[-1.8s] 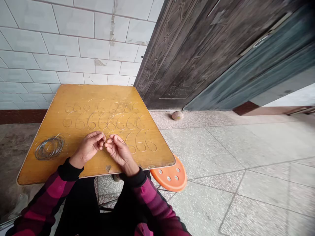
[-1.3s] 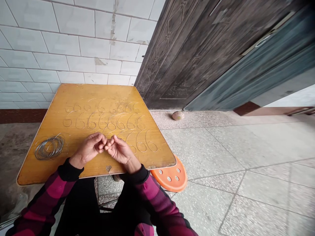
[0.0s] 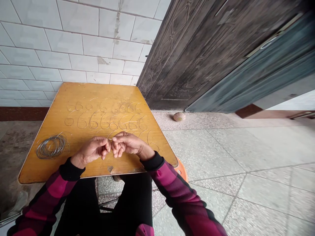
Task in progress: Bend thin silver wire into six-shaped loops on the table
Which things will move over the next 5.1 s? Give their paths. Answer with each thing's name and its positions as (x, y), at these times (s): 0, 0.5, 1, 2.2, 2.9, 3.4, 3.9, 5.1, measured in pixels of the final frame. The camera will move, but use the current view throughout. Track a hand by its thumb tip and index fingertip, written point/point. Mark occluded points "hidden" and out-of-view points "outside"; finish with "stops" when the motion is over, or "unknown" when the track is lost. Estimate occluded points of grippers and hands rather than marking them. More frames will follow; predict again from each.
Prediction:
short silver wire piece: (110, 140) (110, 140) (109, 141) (102, 142) (83, 145) (83, 145) (83, 145) hidden
left hand: (107, 140)/(108, 149) (107, 140)/(108, 147) (107, 137)/(109, 144) (105, 135)/(105, 133) (82, 140)/(80, 139) (77, 143)/(75, 142) (66, 157)/(66, 159) (76, 150)/(80, 149)
right hand: (113, 138)/(115, 148) (110, 138)/(117, 146) (109, 136)/(115, 144) (109, 132)/(110, 137) (131, 152)/(129, 152) (131, 153)/(130, 152) (132, 152)/(130, 153) (92, 141)/(88, 139)

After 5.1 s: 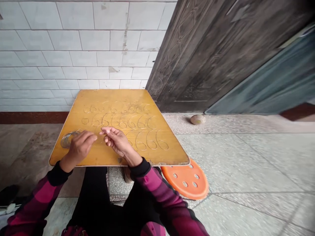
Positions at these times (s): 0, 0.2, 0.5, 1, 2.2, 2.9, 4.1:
short silver wire piece: (99, 134) (111, 132) (118, 127) (112, 125) (113, 123) (113, 123) (108, 124)
bunch of six-shaped wire loops: hidden hidden hidden hidden (161, 142) (151, 143) (141, 140)
left hand: (94, 140)/(97, 140) (107, 137)/(109, 136) (118, 127)/(118, 127) (111, 122)/(109, 121) (111, 123)/(110, 123) (113, 125)/(112, 125) (108, 122)/(107, 122)
right hand: (106, 131)/(103, 131) (119, 130)/(116, 131) (126, 129)/(123, 128) (131, 141)/(129, 140) (166, 148)/(164, 146) (156, 146)/(156, 147) (142, 148)/(142, 148)

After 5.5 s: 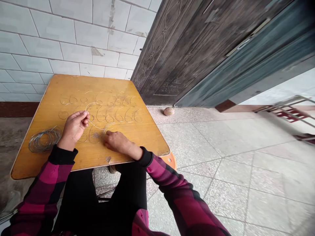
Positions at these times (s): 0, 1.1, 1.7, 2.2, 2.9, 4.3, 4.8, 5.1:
bunch of six-shaped wire loops: (106, 133) (140, 131) (130, 116) (127, 114) (120, 117) (121, 99) stops
right hand: (105, 142)/(107, 141) (142, 136)/(142, 138) (133, 118)/(133, 119) (129, 119)/(129, 121) (122, 121)/(122, 121) (125, 101)/(124, 102) (130, 126)/(136, 107) (116, 117)/(124, 102)

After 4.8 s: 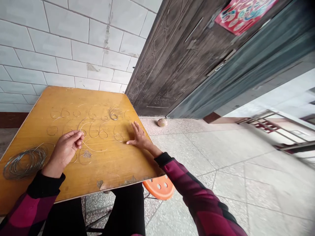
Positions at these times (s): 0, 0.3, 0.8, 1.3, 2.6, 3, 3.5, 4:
short silver wire piece: (83, 138) (82, 137) (81, 136) (69, 124) (78, 128) (80, 130) (99, 134) (103, 137)
left hand: (83, 133)/(82, 135) (83, 134)/(83, 135) (80, 132)/(80, 133) (70, 127)/(68, 129) (79, 130)/(77, 131) (81, 132)/(80, 132) (89, 141)/(89, 136) (103, 145)/(101, 148)
right hand: (124, 141)/(130, 121) (110, 131)/(118, 115) (102, 122)/(103, 110) (87, 143)/(79, 136) (97, 155)/(90, 146) (97, 158)/(92, 154) (113, 126)/(110, 126) (111, 127)/(108, 126)

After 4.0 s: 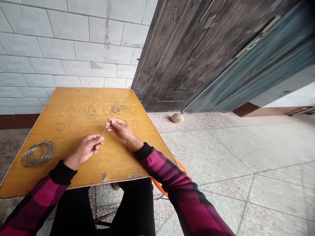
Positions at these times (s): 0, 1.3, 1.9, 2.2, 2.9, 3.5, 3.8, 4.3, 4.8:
short silver wire piece: (104, 131) (100, 138) (99, 138) (98, 136) (95, 128) (106, 131) stops
left hand: (104, 138)/(102, 142) (98, 135)/(100, 130) (99, 138)/(97, 143) (97, 134)/(97, 138) (96, 134)/(95, 139) (93, 132)/(93, 129) (95, 135)/(95, 133) (37, 159)/(38, 161) (50, 158)/(51, 155)
right hand: (112, 121)/(109, 120) (101, 136)/(97, 137) (101, 134)/(102, 137) (102, 132)/(103, 135) (101, 135)/(103, 132) (113, 135)/(112, 133) (113, 132)/(114, 133) stops

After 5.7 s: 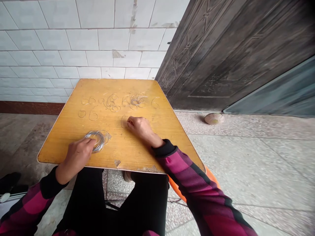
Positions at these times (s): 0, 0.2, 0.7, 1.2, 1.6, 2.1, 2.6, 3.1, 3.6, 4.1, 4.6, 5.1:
short silver wire piece: hidden (92, 136) (81, 123) (99, 122) (95, 126) (90, 113) (105, 119) (112, 117) (111, 120) (96, 121) (109, 119) (114, 128)
left hand: (91, 144)/(95, 148) (87, 141)/(92, 141) (80, 125)/(81, 120) (96, 123)/(98, 119) (92, 122)/(94, 117) (82, 116)/(85, 115) (104, 115)/(105, 118) (111, 115)/(111, 118) (110, 116)/(111, 116) (97, 106)/(96, 107) (109, 115)/(109, 115) (112, 117)/(113, 121)
right hand: (130, 123)/(129, 124) (130, 123)/(128, 124) (130, 122)/(129, 124) (107, 134)/(106, 130) (109, 130)/(109, 133) (109, 133)/(109, 134) (110, 137)/(107, 126) (115, 127)/(113, 116) (122, 120)/(119, 124) (112, 134)/(111, 138) (122, 119)/(121, 119) (119, 125)/(115, 122)

